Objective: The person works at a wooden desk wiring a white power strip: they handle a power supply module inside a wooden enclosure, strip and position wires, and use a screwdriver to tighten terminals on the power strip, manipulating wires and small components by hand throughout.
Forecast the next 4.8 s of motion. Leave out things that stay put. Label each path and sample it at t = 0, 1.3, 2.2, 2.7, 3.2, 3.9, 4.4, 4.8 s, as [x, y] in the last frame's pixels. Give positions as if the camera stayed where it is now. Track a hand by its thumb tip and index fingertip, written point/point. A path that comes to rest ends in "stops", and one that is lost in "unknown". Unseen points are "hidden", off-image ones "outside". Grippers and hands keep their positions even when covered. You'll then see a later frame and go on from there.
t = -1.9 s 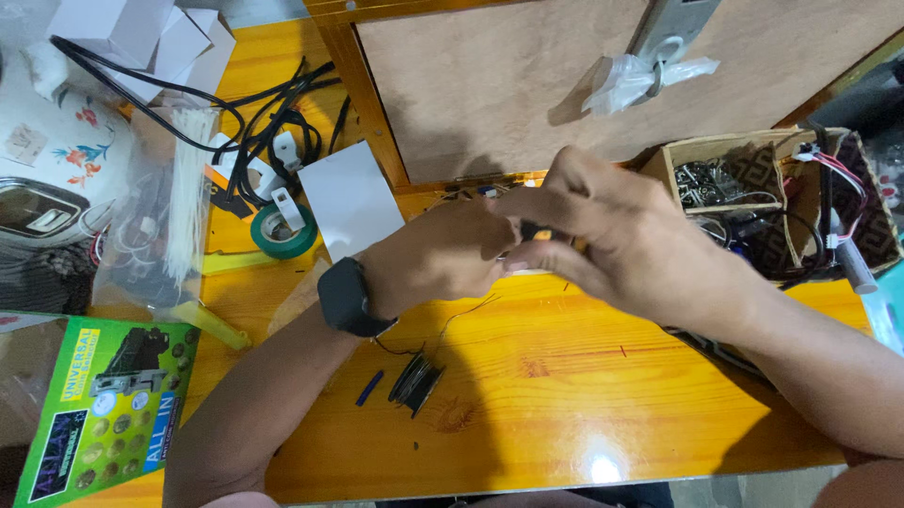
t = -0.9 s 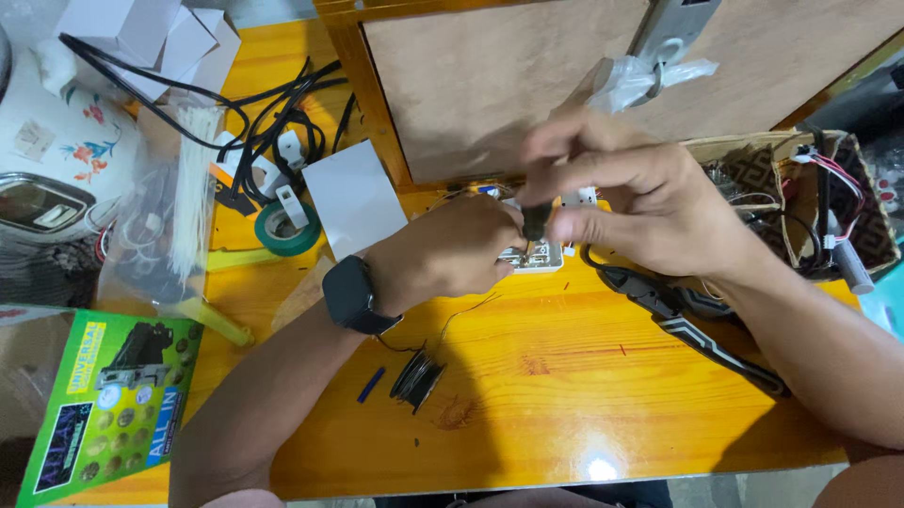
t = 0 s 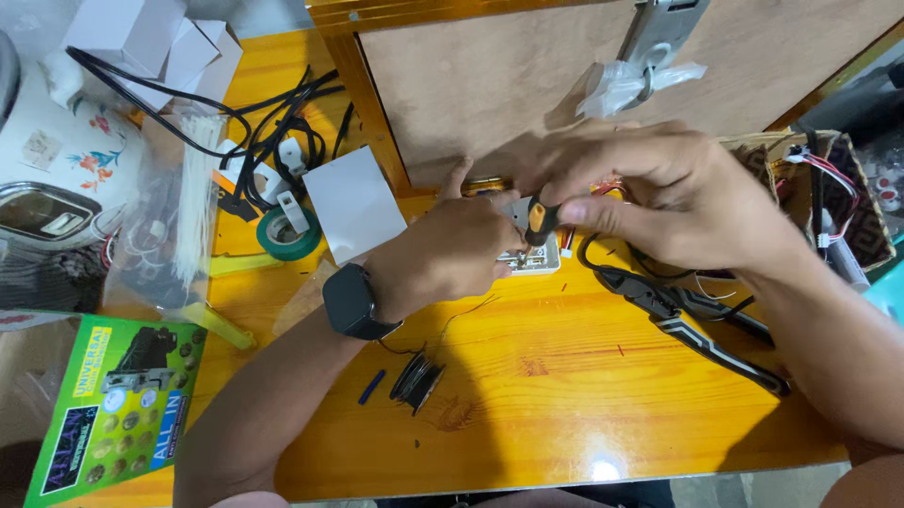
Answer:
black and orange screwdriver: [540, 224] [544, 215] [549, 211] [551, 206] [547, 216] [597, 175] [571, 200] [576, 199]
left hand: [505, 276]/[523, 256] [506, 277]/[528, 252] [495, 289]/[501, 278] [500, 294]/[503, 278] [502, 285]/[507, 275] [503, 259]/[530, 255] [526, 247]/[538, 245] [511, 211]/[512, 207]
right hand: [567, 226]/[558, 206] [572, 220]/[557, 197] [587, 204]/[564, 184] [589, 215]/[567, 170] [573, 228]/[551, 188] [597, 194]/[601, 133] [568, 220]/[562, 173] [576, 219]/[567, 172]

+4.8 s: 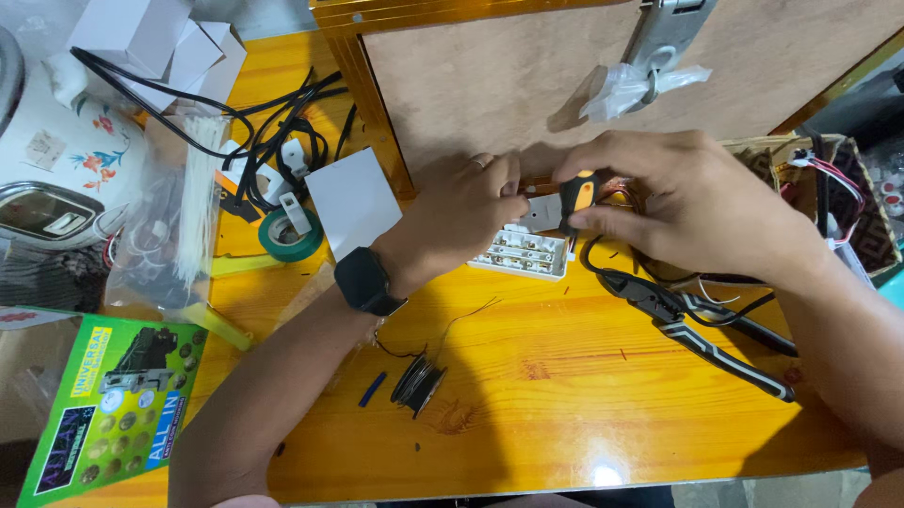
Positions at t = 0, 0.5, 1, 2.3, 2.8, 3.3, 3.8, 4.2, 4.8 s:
black and orange screwdriver: [576, 203] [560, 167] [516, 178] [516, 185] [517, 184] [522, 181] [501, 203] [515, 194] [517, 202]
left hand: [512, 214]/[513, 210] [497, 237]/[506, 226] [484, 268]/[500, 232] [483, 271]/[501, 234] [483, 272]/[501, 234] [487, 267]/[503, 230] [487, 265]/[501, 235] [483, 261]/[502, 220] [484, 263]/[506, 225]
right hand: [576, 223]/[567, 176] [564, 183]/[562, 122] [517, 193]/[507, 139] [517, 201]/[509, 148] [513, 204]/[508, 150] [504, 212]/[527, 158] [507, 221]/[507, 179] [540, 195]/[530, 174] [521, 217]/[515, 184]

